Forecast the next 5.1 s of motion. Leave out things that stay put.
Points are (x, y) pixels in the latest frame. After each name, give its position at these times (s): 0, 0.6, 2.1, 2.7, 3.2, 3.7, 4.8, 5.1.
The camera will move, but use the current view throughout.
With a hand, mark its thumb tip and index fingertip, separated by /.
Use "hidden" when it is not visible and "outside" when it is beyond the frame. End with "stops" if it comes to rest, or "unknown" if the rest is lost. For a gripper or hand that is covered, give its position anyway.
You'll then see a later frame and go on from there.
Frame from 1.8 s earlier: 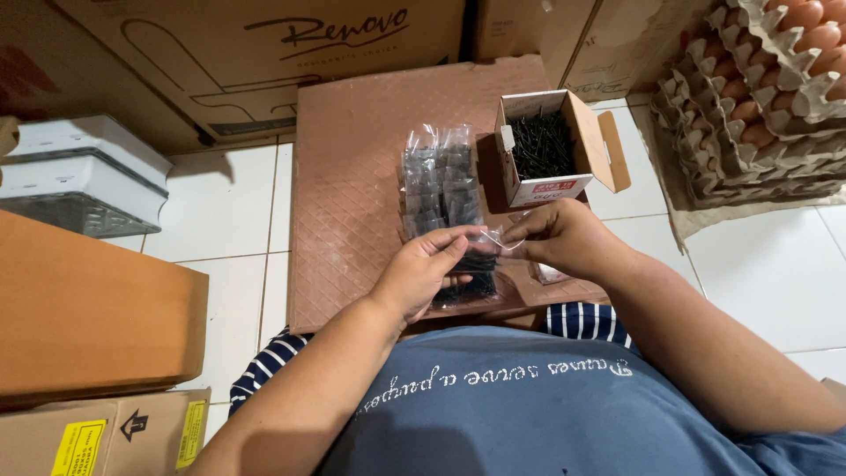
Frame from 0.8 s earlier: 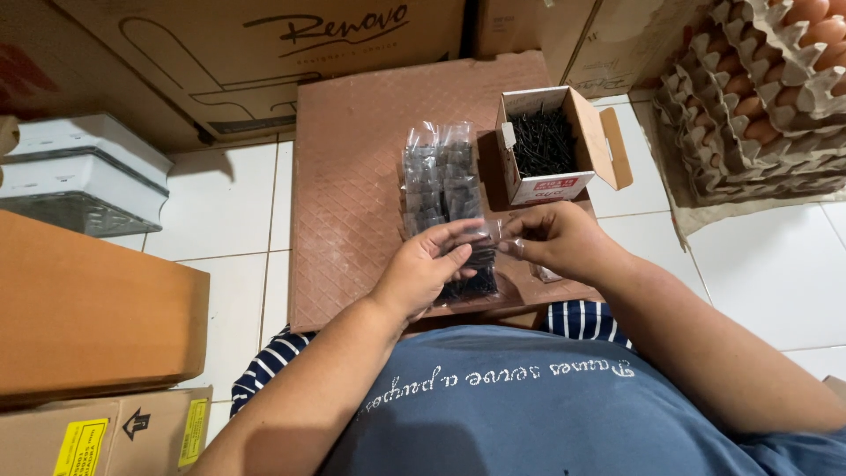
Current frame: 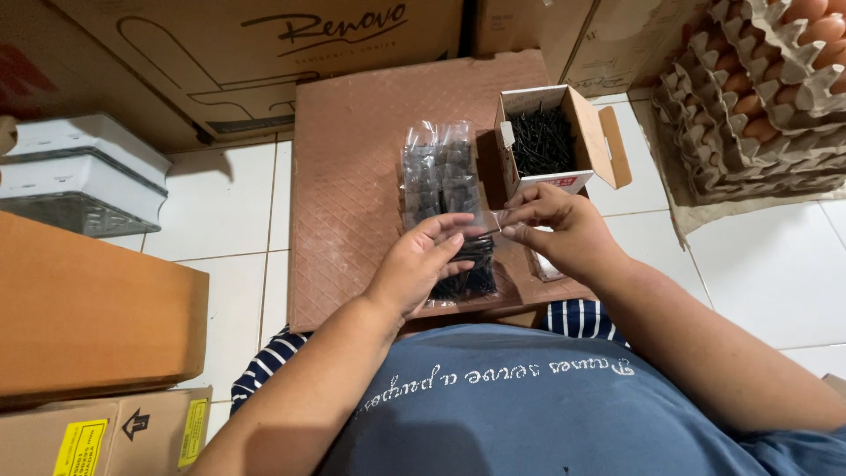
small clear plastic bag of black pins: (469, 241) (464, 238) (448, 224) (447, 225) (448, 224) (453, 227) (461, 226) (461, 226)
pinch of thin black pins: hidden hidden hidden hidden (550, 151) (531, 181) (514, 214) (539, 200)
left hand: (461, 237)/(470, 214) (444, 223)/(456, 214) (422, 209)/(432, 205) (421, 210)/(432, 206) (421, 209)/(431, 204) (422, 212)/(433, 208) (436, 219)/(441, 208) (434, 218)/(440, 208)
right hand: (505, 232)/(503, 219) (508, 230)/(498, 213) (546, 155)/(550, 141) (540, 169)/(536, 154) (552, 146)/(557, 132) (533, 183)/(540, 174) (517, 222)/(508, 197) (544, 194)/(543, 179)

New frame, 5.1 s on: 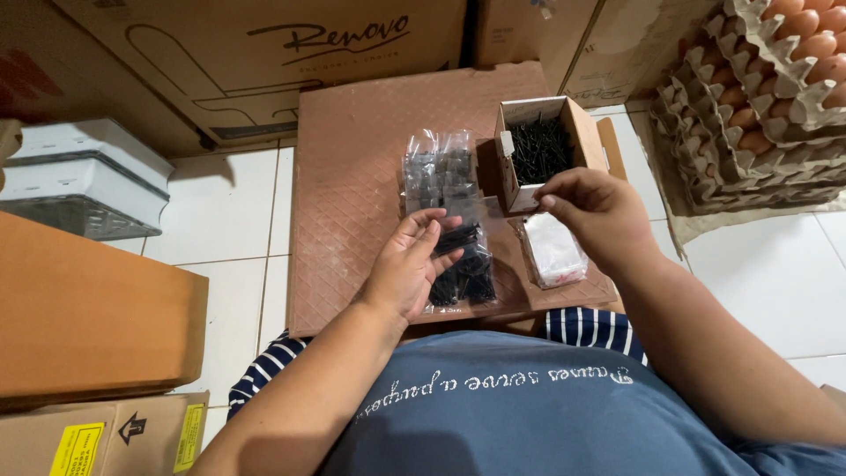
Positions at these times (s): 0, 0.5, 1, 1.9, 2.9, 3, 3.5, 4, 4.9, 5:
small clear plastic bag of black pins: (461, 230) (467, 231) (466, 241) (453, 237) (444, 239) (443, 239) (443, 237) (454, 245) (461, 253) (460, 251)
pinch of thin black pins: (537, 206) (476, 220) hidden hidden hidden hidden hidden hidden hidden hidden
pinch of thin black pins: hidden hidden hidden hidden hidden hidden (536, 165) (506, 226) stops
left hand: (434, 222)/(441, 212) (448, 222)/(454, 212) (448, 230)/(454, 219) (428, 224)/(436, 217) (420, 226)/(426, 221) (419, 227)/(426, 220) (419, 225)/(426, 218) (428, 232)/(437, 226) (443, 244)/(448, 232) (438, 242)/(443, 231)
right hand: (541, 200)/(540, 185) (493, 225)/(503, 211) (488, 244)/(492, 230) (551, 156)/(551, 143) (530, 185)/(522, 176) (527, 192)/(518, 184) (538, 165)/(535, 158) (519, 224)/(519, 212) (491, 253)/(491, 233) (508, 237)/(508, 220)

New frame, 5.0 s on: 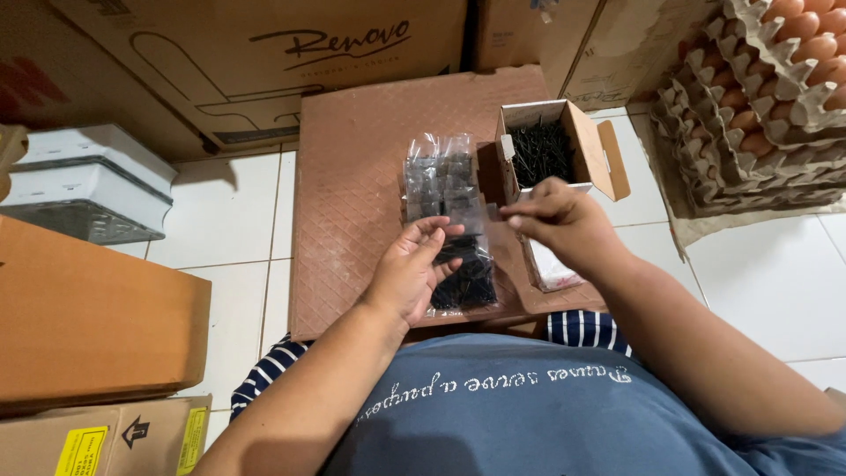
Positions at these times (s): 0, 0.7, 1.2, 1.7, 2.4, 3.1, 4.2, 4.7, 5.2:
small clear plastic bag of black pins: (461, 241) (468, 244) (469, 246) (472, 252) (468, 250) (466, 247) (443, 234) (445, 235) (450, 234)
pinch of thin black pins: (506, 218) (496, 226) (483, 233) (484, 242) (475, 235) hidden hidden hidden hidden
left hand: (440, 232)/(445, 221) (452, 235)/(459, 223) (452, 235)/(458, 224) (462, 241)/(466, 230) (466, 252)/(462, 229) (455, 238)/(457, 229) (426, 227)/(427, 216) stops
right hand: (509, 227)/(509, 210) (512, 233)/(516, 218) (498, 238)/(505, 224) (499, 250)/(494, 236) (493, 234)/(489, 225) (490, 241)/(491, 234) (537, 178)/(541, 174) (551, 172)/(553, 157) (556, 164)/(554, 153)

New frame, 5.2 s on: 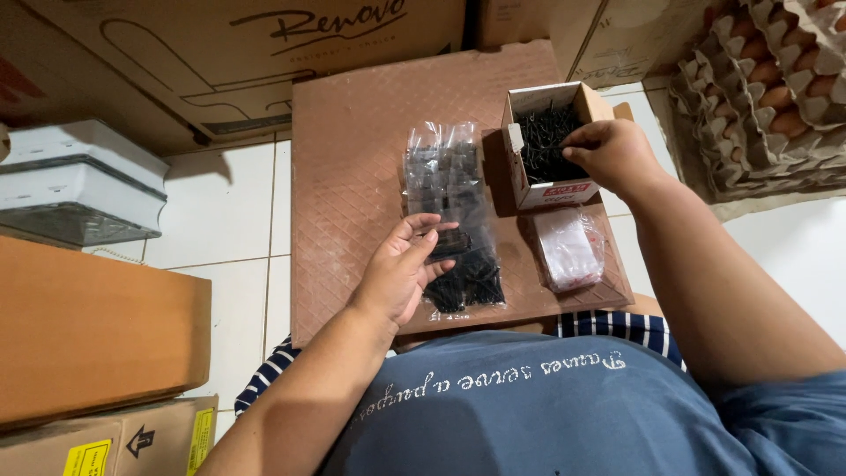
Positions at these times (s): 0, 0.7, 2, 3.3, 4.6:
small clear plastic bag of black pins: (452, 238) (463, 250) (481, 264) (474, 259) (475, 267)
pinch of thin black pins: (562, 153) (515, 232) (490, 247) (493, 240) hidden
left hand: (433, 233)/(434, 219) (445, 243)/(445, 227) (478, 258)/(475, 244) (465, 248)/(461, 242) (470, 250)/(470, 244)
right hand: (567, 155)/(565, 143) (533, 243)/(532, 231) (505, 255)/(525, 237) (512, 247)/(522, 224) (496, 263)/(496, 250)

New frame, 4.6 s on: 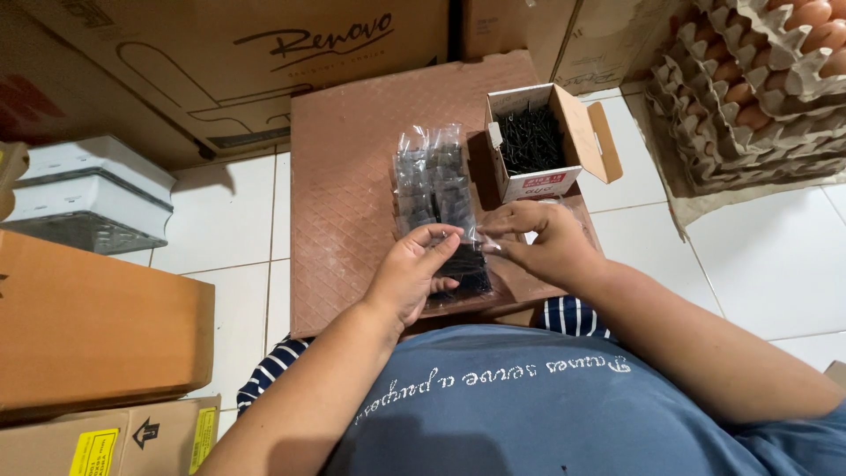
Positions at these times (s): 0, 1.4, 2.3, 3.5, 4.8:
small clear plastic bag of black pins: (463, 251) (461, 241) (438, 233) (438, 232) (459, 242)
pinch of thin black pins: hidden hidden hidden (556, 150) (468, 221)
left hand: (457, 236)/(458, 232) (446, 230)/(453, 214) (418, 225)/(419, 215) (418, 223)/(417, 213) (445, 231)/(445, 219)
right hand: (481, 247)/(480, 234) (485, 231)/(484, 218) (511, 155)/(512, 144) (563, 138)/(562, 130) (483, 223)/(487, 211)

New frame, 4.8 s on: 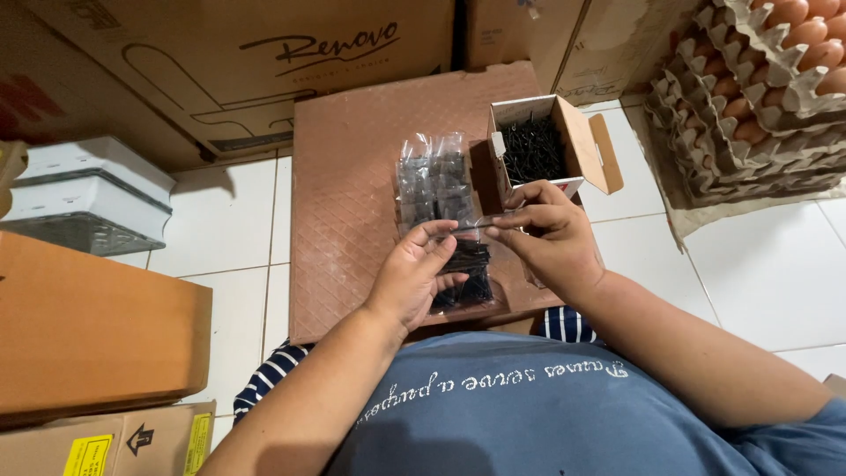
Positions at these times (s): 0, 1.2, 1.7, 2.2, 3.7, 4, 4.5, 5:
small clear plastic bag of black pins: (467, 249) (451, 247) (456, 247) (461, 247) (465, 244) (465, 249) (430, 233) (430, 237)
pinch of thin black pins: (476, 227) (530, 240) (504, 228) (479, 226) (462, 229) hidden hidden hidden
left hand: (453, 237)/(453, 225) (430, 230)/(430, 226) (438, 233)/(438, 229) (447, 234)/(447, 230) (456, 237)/(457, 226) (454, 242)/(460, 232) (416, 226)/(414, 211) (417, 229)/(413, 217)
right hand: (491, 230)/(495, 218) (526, 240)/(533, 231) (509, 235)/(525, 218) (488, 233)/(500, 219) (480, 229)/(485, 222) (467, 238)/(472, 228) (539, 161)/(533, 143) (534, 168)/(532, 159)

